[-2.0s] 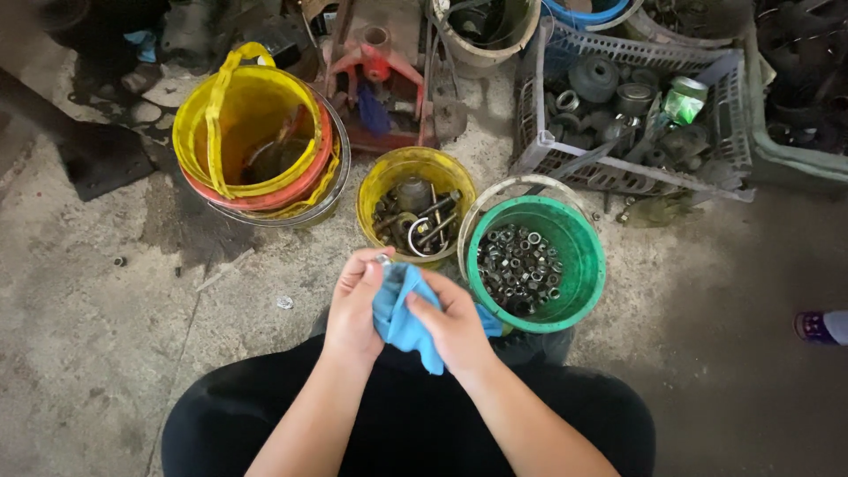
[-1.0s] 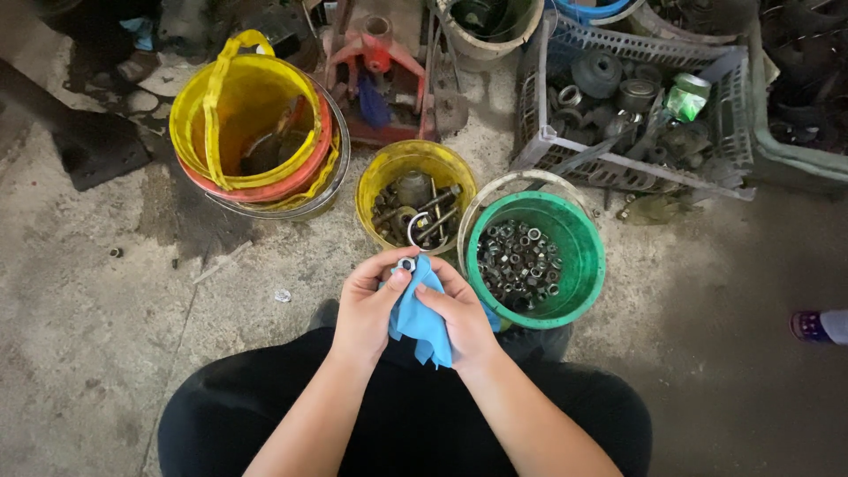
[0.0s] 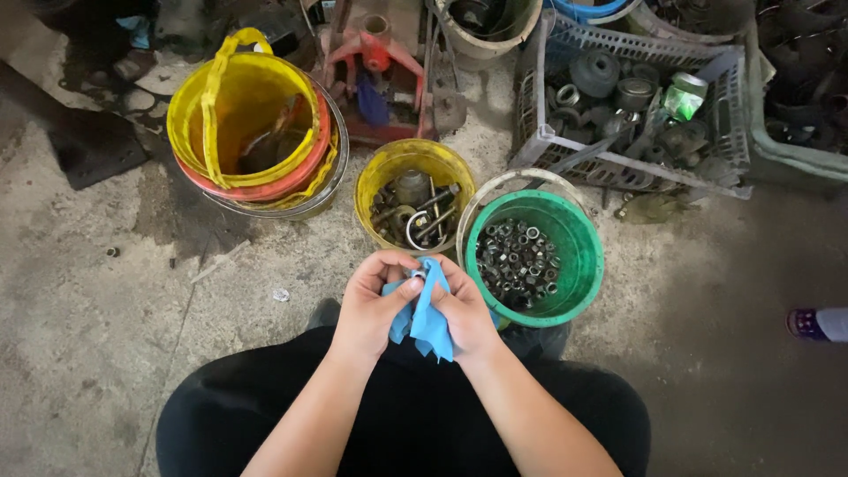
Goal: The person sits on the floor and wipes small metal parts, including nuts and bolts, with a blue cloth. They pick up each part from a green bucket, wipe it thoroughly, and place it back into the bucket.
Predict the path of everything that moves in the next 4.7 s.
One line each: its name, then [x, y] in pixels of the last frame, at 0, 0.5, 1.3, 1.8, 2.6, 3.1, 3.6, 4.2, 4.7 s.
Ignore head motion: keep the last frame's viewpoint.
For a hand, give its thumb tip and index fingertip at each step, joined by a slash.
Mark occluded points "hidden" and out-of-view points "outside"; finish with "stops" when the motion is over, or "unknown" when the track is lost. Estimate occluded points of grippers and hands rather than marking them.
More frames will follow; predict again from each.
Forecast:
small blue cloth: [399, 318] [400, 315] [397, 313] [390, 314] [380, 306] [388, 308] [383, 311] [391, 276] [391, 280]
silver nut: [417, 276] [426, 281] [419, 278] [405, 268] [391, 262] [405, 264] [403, 266] [420, 274] [425, 270]
left hand: [419, 284]/[411, 267] [428, 296]/[429, 271] [424, 294]/[415, 271] [406, 281]/[404, 258] [392, 271]/[386, 256] [409, 278]/[401, 257] [407, 280]/[402, 256] [417, 285]/[413, 265] [417, 278]/[411, 265]

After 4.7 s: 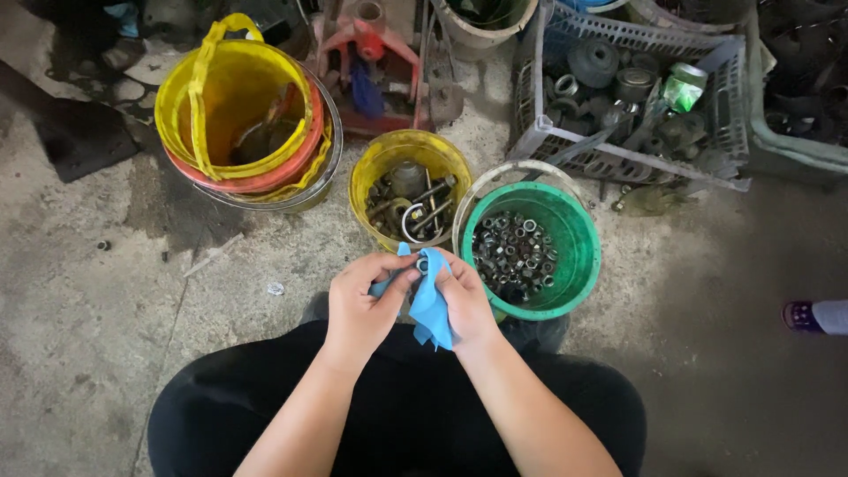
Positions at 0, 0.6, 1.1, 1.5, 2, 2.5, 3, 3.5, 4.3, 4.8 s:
large blue cloth: [431, 302] [431, 300] [429, 300] [427, 300] [403, 301] [435, 303] [437, 302] [432, 304] [441, 319] [405, 294]
small blue cloth: [388, 276] [385, 279] [387, 284] [380, 282] [371, 300] [390, 284] [395, 289] [386, 286] [381, 312] [375, 310]
silver nut: [423, 265] [417, 268] [417, 269] [410, 261] [380, 249] [414, 266] [425, 269] [410, 272] [397, 266] [383, 260]
left hand: [415, 274]/[408, 260] [413, 277]/[418, 258] [414, 283]/[416, 257] [407, 275]/[400, 255] [383, 259]/[375, 254] [414, 280]/[405, 264] [417, 285]/[414, 262] [410, 285]/[405, 259] [395, 276]/[390, 269] [381, 268]/[371, 263]
right hand: [435, 262]/[417, 266] [436, 263]/[418, 255] [435, 263]/[421, 260] [432, 264]/[414, 253] [394, 294]/[391, 254] [430, 273]/[417, 260] [437, 271]/[424, 264] [429, 279]/[418, 267] [448, 274]/[409, 273] [398, 306]/[393, 268]

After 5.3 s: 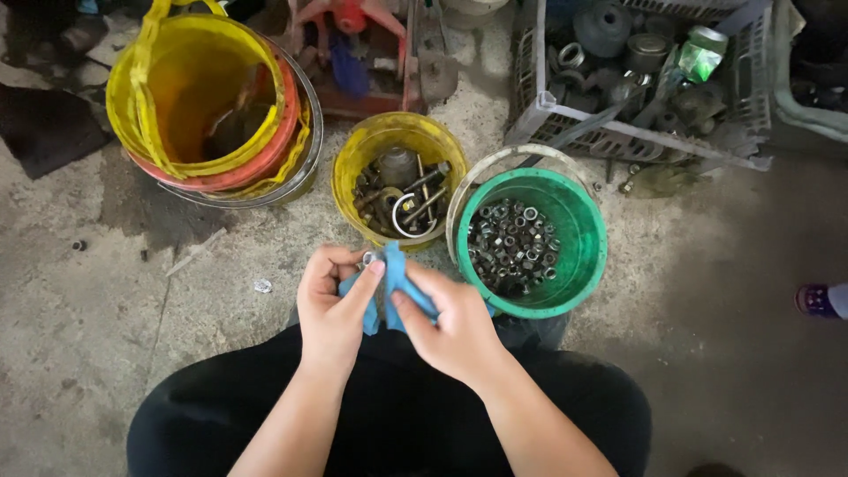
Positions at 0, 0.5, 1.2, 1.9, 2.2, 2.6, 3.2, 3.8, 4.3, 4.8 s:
large blue cloth: [403, 288] [430, 310] [414, 312] [391, 289] [393, 299] [404, 323] [392, 312] [414, 324] [421, 323] [424, 320]
silver nut: [370, 258] [396, 261] [384, 257] [370, 253] [363, 248] [367, 251] [365, 247] [371, 248] [381, 248] [388, 262]
left hand: [378, 266]/[362, 263] [400, 275]/[388, 264] [388, 264]/[376, 262] [370, 261]/[361, 262] [364, 255]/[357, 258] [361, 259]/[368, 244] [358, 252]/[353, 255] [358, 256]/[381, 242] [364, 259]/[382, 225] [388, 275]/[386, 253]
right hand: [395, 297]/[394, 260] [424, 273]/[407, 260] [407, 288]/[397, 259] [388, 316]/[381, 258] [379, 326]/[380, 276] [410, 310]/[376, 290] [370, 328]/[372, 304] [439, 293]/[381, 278] [446, 287]/[392, 272] [435, 277]/[392, 263]

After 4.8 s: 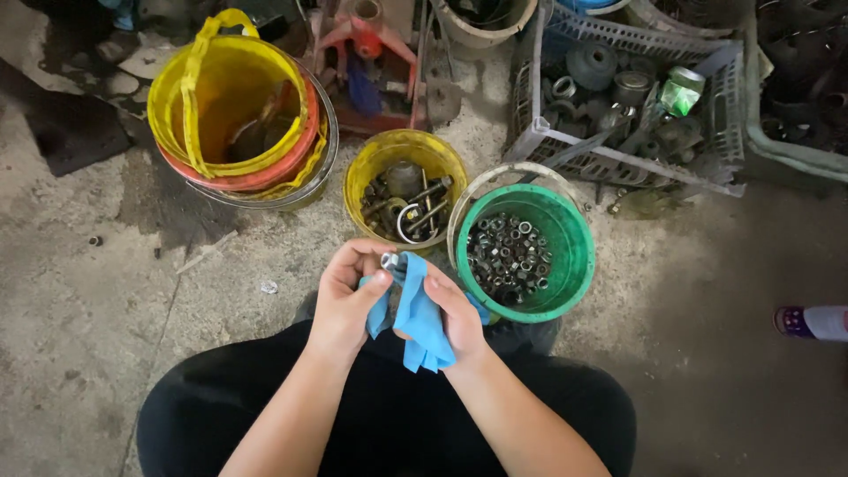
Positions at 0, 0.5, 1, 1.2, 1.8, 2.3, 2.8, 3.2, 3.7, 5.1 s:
large blue cloth: [421, 315] [421, 314] [423, 311] [419, 313] [419, 314] [409, 310] [409, 310] [412, 312] [402, 308] [433, 306]
small blue cloth: [376, 309] [380, 309] [382, 311] [384, 311] [383, 312] [374, 305] [373, 301] [374, 302] [369, 304] [364, 280]
silver nut: [390, 261] [391, 256] [400, 258] [392, 256] [390, 252] [382, 247] [385, 249] [386, 249] [377, 247] [413, 246]
left hand: [389, 273]/[388, 253] [389, 266]/[400, 240] [403, 272]/[395, 250] [399, 266]/[398, 248] [387, 261]/[402, 233] [374, 255]/[380, 241] [370, 254]/[376, 234] [374, 254]/[383, 240] [371, 252]/[373, 244] [339, 242]/[354, 230]
right hand: [432, 275]/[393, 263] [435, 272]/[397, 260] [434, 269]/[402, 261] [430, 275]/[398, 256] [436, 276]/[396, 264] [412, 289]/[394, 258] [413, 287]/[395, 255] [423, 278]/[390, 257] [398, 297]/[389, 257] [454, 265]/[424, 258]

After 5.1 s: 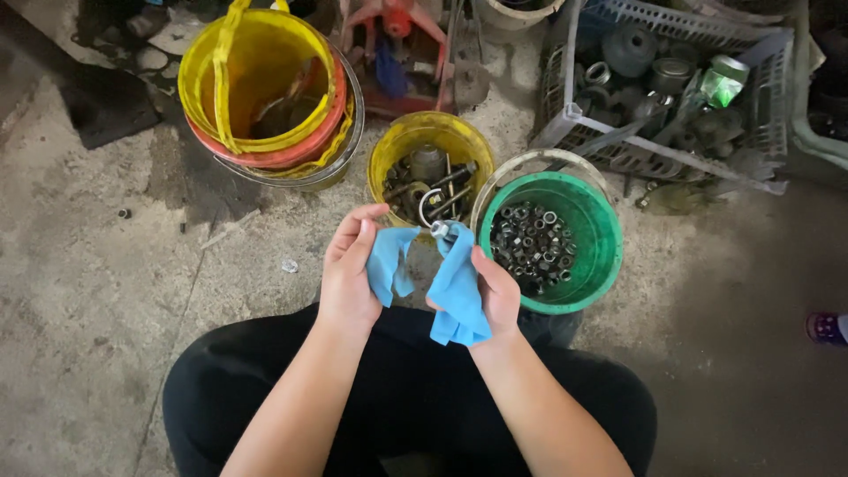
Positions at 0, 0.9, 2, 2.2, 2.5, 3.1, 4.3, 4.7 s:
large blue cloth: [457, 291] [460, 281] [382, 270] [380, 268] [382, 270] [385, 274] [570, 243] [593, 225]
small blue cloth: [390, 261] [404, 254] [284, 230] [291, 230] [294, 228] [309, 231] [432, 276] [429, 283]
left hand: [367, 221]/[382, 210] [381, 220]/[390, 212] [265, 198]/[241, 187] [271, 200]/[249, 191] [276, 201]/[251, 195] [292, 202]/[271, 197] [425, 261]/[431, 252] [433, 283]/[440, 274]
right hand: [481, 251]/[451, 242] [470, 240]/[455, 232] [387, 277]/[381, 264] [388, 277]/[384, 268] [395, 282]/[386, 272] [395, 280]/[394, 272] [557, 238]/[566, 221] [582, 219]/[595, 203]

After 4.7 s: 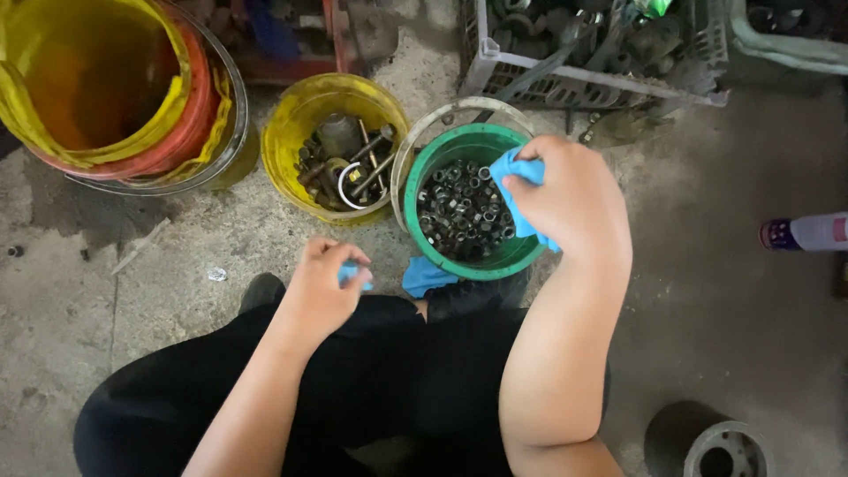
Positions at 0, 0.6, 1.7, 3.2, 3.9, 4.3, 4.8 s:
large blue cloth: [521, 189] [503, 221] [467, 211] [336, 227] [318, 228] [320, 263] [358, 316]
small blue cloth: [352, 274] [375, 288] [361, 274] [293, 247] [268, 229] [256, 223] [295, 218]
left hand: [357, 273]/[364, 262] [350, 279]/[345, 268] [335, 262]/[334, 259] [294, 236]/[274, 209] [257, 223]/[238, 203] [252, 227]/[243, 218] [292, 249]/[281, 247]
right hand: [506, 184]/[522, 162] [506, 198]/[510, 192] [443, 197]/[438, 176] [316, 230]/[313, 207] [282, 215]/[282, 199] [281, 247]/[281, 241] [352, 268]/[315, 259]

